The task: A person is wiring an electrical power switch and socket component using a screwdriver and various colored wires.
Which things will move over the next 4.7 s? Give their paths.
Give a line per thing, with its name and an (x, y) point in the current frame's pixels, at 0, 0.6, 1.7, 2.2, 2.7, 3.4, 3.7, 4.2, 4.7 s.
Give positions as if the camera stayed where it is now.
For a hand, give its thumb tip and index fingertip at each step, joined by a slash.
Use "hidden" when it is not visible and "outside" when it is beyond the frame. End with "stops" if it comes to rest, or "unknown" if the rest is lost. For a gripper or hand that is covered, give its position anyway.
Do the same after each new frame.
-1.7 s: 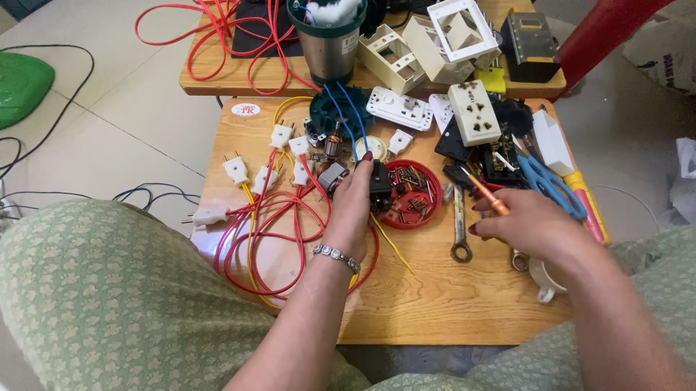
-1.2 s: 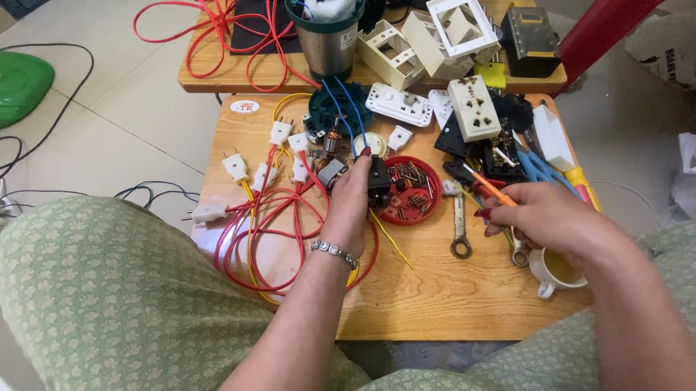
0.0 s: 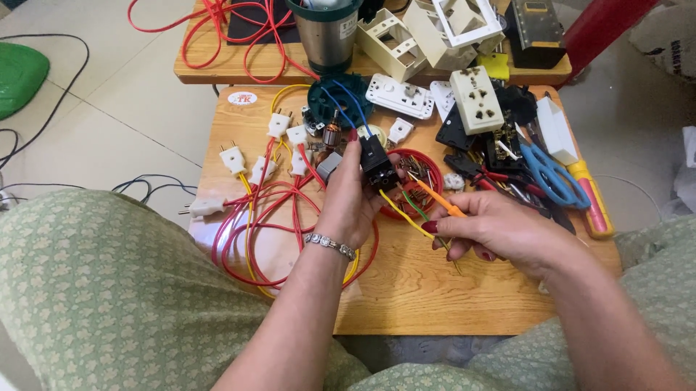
orange tester screwdriver: (442, 201) (438, 201) (425, 205) (420, 209) (422, 212) (421, 213) (416, 214) (410, 213) (405, 217)
left hand: (356, 139)/(377, 150) (361, 142)/(374, 151) (343, 149)/(374, 161) (343, 151)/(372, 165) (354, 150)/(358, 149) (355, 147)/(355, 147) (351, 148)/(354, 148) (350, 151)/(364, 155) (345, 152)/(364, 161)
right hand: (438, 228)/(436, 230) (433, 226)/(435, 231) (414, 222)/(413, 224) (407, 227)/(408, 228) (410, 229)/(408, 230) (405, 230)/(404, 230) (400, 229)/(400, 230) (393, 230)/(394, 230) (389, 232)/(391, 233)

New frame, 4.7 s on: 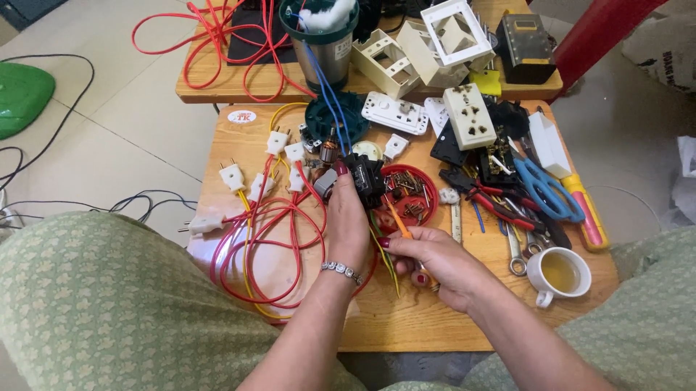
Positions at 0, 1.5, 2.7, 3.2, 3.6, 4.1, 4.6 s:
black switch with colored wires: (365, 180) (364, 181) (373, 186) (381, 191) (384, 191) (386, 193) (388, 194)
orange tester screwdriver: (403, 230) (430, 197) (424, 209) (426, 211) (426, 217) (429, 221) (428, 223)
left hand: (342, 169)/(361, 176) (346, 170)/(365, 194) (357, 167)/(378, 196) (369, 175)/(383, 202) stops
right hand: (388, 246)/(390, 247) (442, 213)/(438, 193) (442, 218)/(436, 205) (441, 219)/(437, 208) (443, 219)/(439, 220) (448, 224)/(445, 237) (446, 226)/(443, 235)

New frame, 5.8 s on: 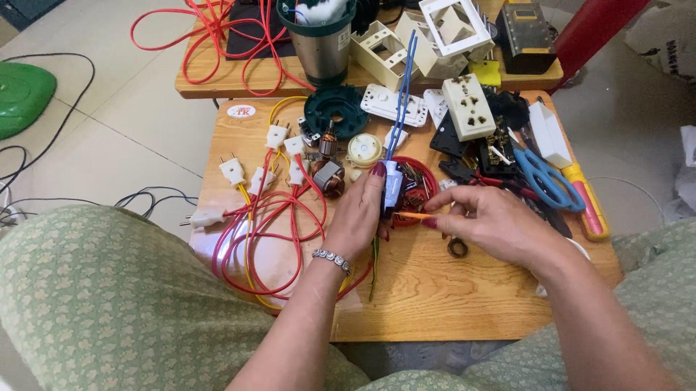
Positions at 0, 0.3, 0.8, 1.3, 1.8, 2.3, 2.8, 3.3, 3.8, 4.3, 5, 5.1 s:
left hand: (371, 163)/(382, 189) (373, 171)/(381, 194) (378, 173)/(386, 197) (385, 178)/(391, 205) (389, 175)/(394, 206) (383, 175)/(387, 202) (381, 173)/(389, 202) (382, 174)/(391, 204) (379, 166)/(383, 197) stops
right hand: (441, 225)/(432, 215) (443, 223)/(428, 218) (442, 221)/(430, 233) (442, 235)/(427, 230) (443, 231)/(428, 234) (446, 225)/(436, 238) (441, 234)/(425, 229) (442, 226)/(429, 232) (436, 233)/(422, 223) (438, 224)/(428, 233) stops

